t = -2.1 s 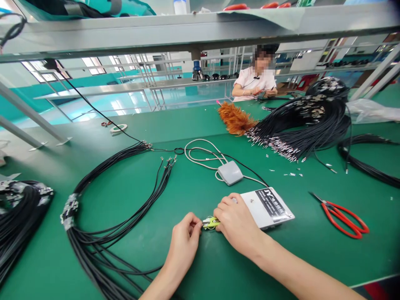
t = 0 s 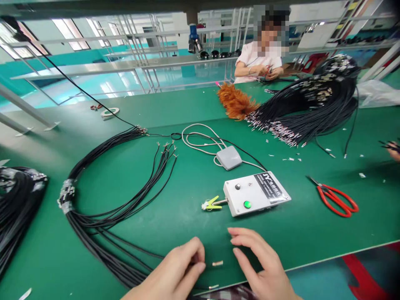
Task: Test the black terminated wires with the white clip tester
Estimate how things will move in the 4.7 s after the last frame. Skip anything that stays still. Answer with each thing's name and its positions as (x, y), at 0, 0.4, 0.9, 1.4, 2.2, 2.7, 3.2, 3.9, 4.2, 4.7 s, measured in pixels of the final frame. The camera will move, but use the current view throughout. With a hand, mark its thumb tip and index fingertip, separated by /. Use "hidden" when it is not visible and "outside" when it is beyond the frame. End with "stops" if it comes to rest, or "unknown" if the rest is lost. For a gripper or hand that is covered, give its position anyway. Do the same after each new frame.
left hand: (202, 265)/(204, 271) (206, 246)/(209, 258) (206, 242)/(207, 252) (204, 241)/(207, 252) (204, 237)/(204, 247) (212, 252)/(209, 263) (206, 242)/(204, 236) (205, 233)/(206, 240) (205, 228)/(203, 238) (197, 211)/(193, 219)
right hand: (238, 249)/(231, 245) (217, 237)/(214, 240) (216, 237)/(212, 241) (209, 239)/(208, 246) (212, 237)/(211, 249) (209, 267)/(211, 269) (201, 248)/(205, 255) (209, 235)/(210, 244) (207, 238)/(210, 234) (213, 208)/(212, 203)

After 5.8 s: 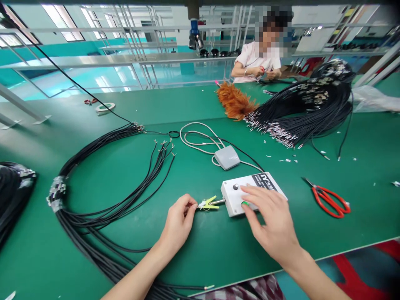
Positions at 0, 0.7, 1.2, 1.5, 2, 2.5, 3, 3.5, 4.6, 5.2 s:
black terminated wire: (134, 251) (144, 224) hidden hidden hidden hidden hidden hidden hidden hidden
black terminated wire: (178, 287) (178, 287) (135, 268) (137, 259) (140, 254) (140, 255) (140, 254) (142, 254) (139, 256) (143, 257)
left hand: (197, 204)/(197, 211) (143, 163)/(145, 167) (195, 275)/(197, 285) (203, 247)/(204, 256) (203, 239)/(206, 247) (205, 239)/(207, 248) (203, 237)/(203, 242) (204, 231)/(204, 236) (206, 242)/(205, 241) (201, 235)/(203, 242)
right hand: (241, 206)/(236, 201) (248, 237)/(243, 236) (238, 245)/(229, 242) (217, 239)/(212, 239) (213, 233)/(212, 235) (209, 232)/(207, 239) (205, 231)/(205, 237) (203, 233)/(207, 244) (200, 247)/(201, 251) (207, 238)/(206, 246)

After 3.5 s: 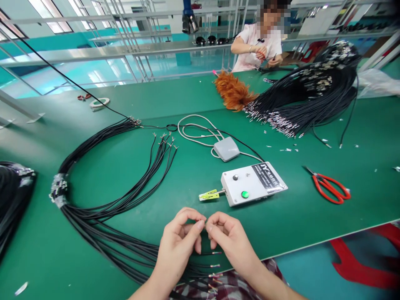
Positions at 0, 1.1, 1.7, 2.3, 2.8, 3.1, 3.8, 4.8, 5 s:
black terminated wire: (144, 245) (141, 247) (145, 247) (141, 249) (136, 246) (139, 246) (143, 242) (125, 217) (138, 196)
left hand: (205, 221)/(206, 226) (207, 231)/(206, 231) (203, 225)/(204, 231) (200, 219)/(200, 228) (196, 198)/(194, 203) (198, 197)/(196, 202) (195, 197)/(196, 202) (144, 174)/(137, 167) (197, 222)/(202, 216)
right hand: (204, 223)/(208, 233) (201, 236)/(203, 240) (208, 227)/(208, 235) (206, 220)/(212, 222) (214, 193)/(216, 199) (214, 193)/(216, 199) (256, 210)/(248, 212) (218, 241)/(213, 249) (215, 228)/(213, 232)

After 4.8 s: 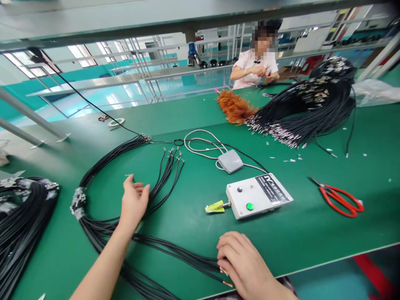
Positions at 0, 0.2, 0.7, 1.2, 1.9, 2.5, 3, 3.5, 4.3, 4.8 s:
black terminated wire: (137, 227) (153, 204) stops
black terminated wire: hidden (156, 237) (157, 241) (157, 242) (158, 245) (157, 248) (159, 247) (152, 245) stops
left hand: (154, 186)/(148, 179) (204, 234)/(209, 228) (213, 237)/(218, 241) (212, 242)/(212, 254) (213, 238)/(210, 246) (213, 231)/(212, 238) (212, 234)/(215, 245) (205, 210)/(202, 217) (207, 206)/(204, 212) (204, 207)/(203, 213)
right hand: (225, 255)/(221, 264) (222, 241)/(220, 245) (215, 287)/(210, 293) (224, 233)/(221, 238) (217, 237)/(217, 244) (214, 235)/(218, 242) (218, 237)/(218, 242) (221, 205)/(221, 207) (220, 208)/(220, 205) (263, 220)/(256, 224)

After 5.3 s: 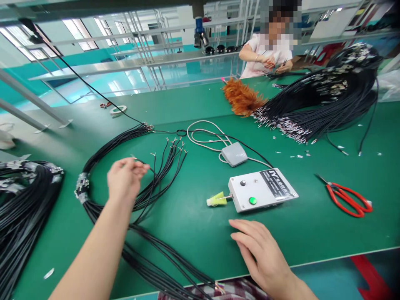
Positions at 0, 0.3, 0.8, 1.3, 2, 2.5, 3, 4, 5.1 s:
black terminated wire: (149, 169) (165, 191) (165, 191) (165, 191) (165, 191) (165, 191) (165, 191) (165, 191) hidden
black terminated wire: hidden hidden (161, 234) (160, 234) (157, 235) (159, 235) (158, 235) (158, 230) (149, 228)
left hand: (142, 158)/(140, 161) (192, 245)/(197, 245) (215, 244)/(221, 250) (212, 230)/(215, 241) (213, 229)/(213, 229) (212, 223)/(209, 231) (206, 222)/(207, 232) (205, 198)/(203, 205) (196, 205)/(193, 204)
right hand: (246, 242)/(234, 238) (243, 238)/(233, 233) (229, 230)/(224, 232) (222, 227)/(221, 231) (210, 227)/(211, 234) (216, 228)/(218, 234) (216, 222)/(216, 225) (223, 202)/(219, 198) (225, 240)/(217, 241)

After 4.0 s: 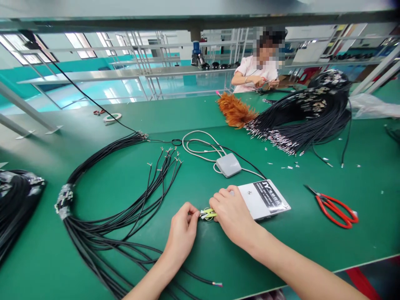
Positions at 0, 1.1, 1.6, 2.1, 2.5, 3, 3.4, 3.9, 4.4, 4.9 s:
black terminated wire: (149, 248) (138, 247) (123, 176) hidden hidden hidden hidden hidden hidden hidden
black terminated wire: hidden hidden hidden (155, 243) (156, 246) (150, 256) (150, 255) (150, 257) (150, 264) (138, 262)
left hand: (200, 211)/(198, 219) (191, 219)/(188, 218) (137, 177)/(134, 182) (203, 256)/(210, 239) (209, 251)/(212, 262) (209, 250)/(207, 260) (210, 245)/(205, 255) (213, 237)/(211, 245) (206, 237)/(206, 249) (198, 226)/(196, 236)
right hand: (219, 215)/(214, 211) (220, 257)/(212, 259) unknown

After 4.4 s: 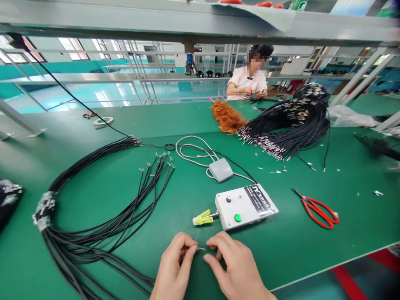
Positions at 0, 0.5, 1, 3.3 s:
black terminated wire: (138, 276) (125, 273) (131, 270) hidden
left hand: (197, 244)/(197, 256) (189, 232)/(187, 243) (191, 220)/(188, 229) (197, 275)/(208, 257)
right hand: (206, 252)/(205, 251) (203, 236)/(203, 227) (209, 219)/(206, 218) unknown

